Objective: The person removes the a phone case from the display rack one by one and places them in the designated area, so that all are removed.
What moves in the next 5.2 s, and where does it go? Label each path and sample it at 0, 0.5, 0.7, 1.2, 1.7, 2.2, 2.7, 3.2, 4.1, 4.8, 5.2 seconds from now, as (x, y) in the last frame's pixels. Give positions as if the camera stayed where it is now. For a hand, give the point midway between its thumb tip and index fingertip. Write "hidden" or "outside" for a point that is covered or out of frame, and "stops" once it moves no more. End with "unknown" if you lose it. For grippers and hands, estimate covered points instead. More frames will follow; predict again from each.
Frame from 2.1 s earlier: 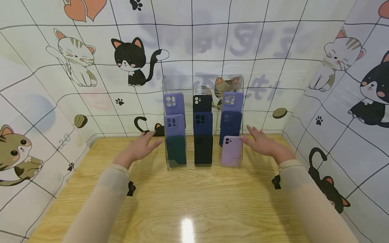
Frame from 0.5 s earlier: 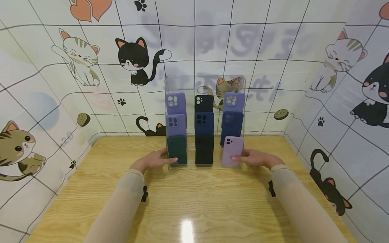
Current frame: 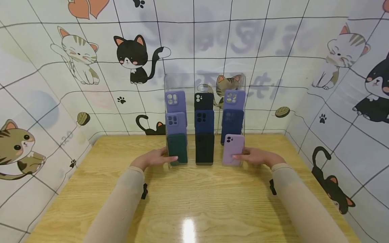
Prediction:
light pink-lilac phone case: (233, 150) (233, 150) (233, 150) (233, 150) (233, 150) (233, 150) (233, 150) (232, 152) (226, 145) (180, 185) (170, 190)

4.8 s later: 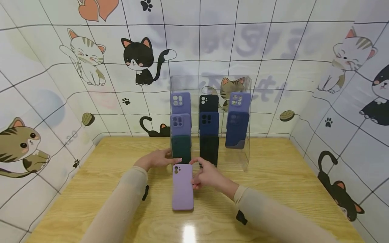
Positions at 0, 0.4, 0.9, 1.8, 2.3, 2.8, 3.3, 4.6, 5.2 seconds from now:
light pink-lilac phone case: (183, 187) (173, 193) (168, 190) stops
black phone case: (209, 150) (209, 150) (209, 150) (209, 150) (209, 150) (209, 151) (208, 151) (200, 151) (194, 171)
right hand: (192, 173) (183, 179) (180, 178) (214, 139) (216, 145) (217, 145) (217, 145) (211, 143) (203, 160)

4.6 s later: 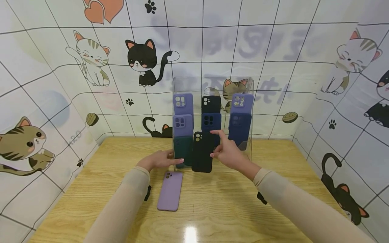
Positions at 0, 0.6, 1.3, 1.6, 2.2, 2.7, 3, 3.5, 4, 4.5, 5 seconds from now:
black phone case: (202, 152) (196, 172) (194, 186) (193, 192) (191, 191) stops
right hand: (213, 144) (205, 161) (203, 173) (201, 180) (200, 181) (200, 182) (201, 183) (201, 181) (195, 149) (190, 145) (191, 147)

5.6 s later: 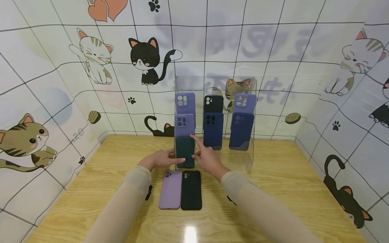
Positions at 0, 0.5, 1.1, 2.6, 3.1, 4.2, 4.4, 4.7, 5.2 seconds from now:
dark green phone case: (185, 151) (186, 151) (187, 145) (214, 165) (213, 182) (212, 190) stops
right hand: (193, 146) (194, 146) (196, 138) (224, 156) (221, 171) (221, 176) (222, 175) (224, 162) (236, 135)

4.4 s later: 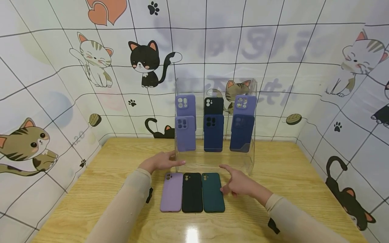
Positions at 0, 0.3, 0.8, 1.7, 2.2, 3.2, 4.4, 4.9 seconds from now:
navy blue phone case: (242, 133) (242, 133) (242, 133) (242, 133) (242, 133) (240, 134) (239, 124) (236, 127)
right hand: (223, 177) (224, 164) (236, 137) (253, 118) (253, 120) (250, 124) (251, 114) (249, 114)

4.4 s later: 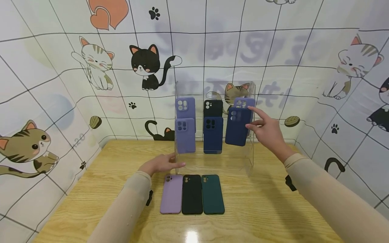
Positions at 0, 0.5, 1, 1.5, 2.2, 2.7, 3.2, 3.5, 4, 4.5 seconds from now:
navy blue phone case: (238, 126) (236, 128) (237, 145) (237, 168) (235, 185) (234, 187) (235, 191) (235, 193) stops
right hand: (249, 116) (248, 116) (250, 131) (248, 153) (245, 169) (244, 172) (245, 175) (245, 180) (243, 184) (242, 186)

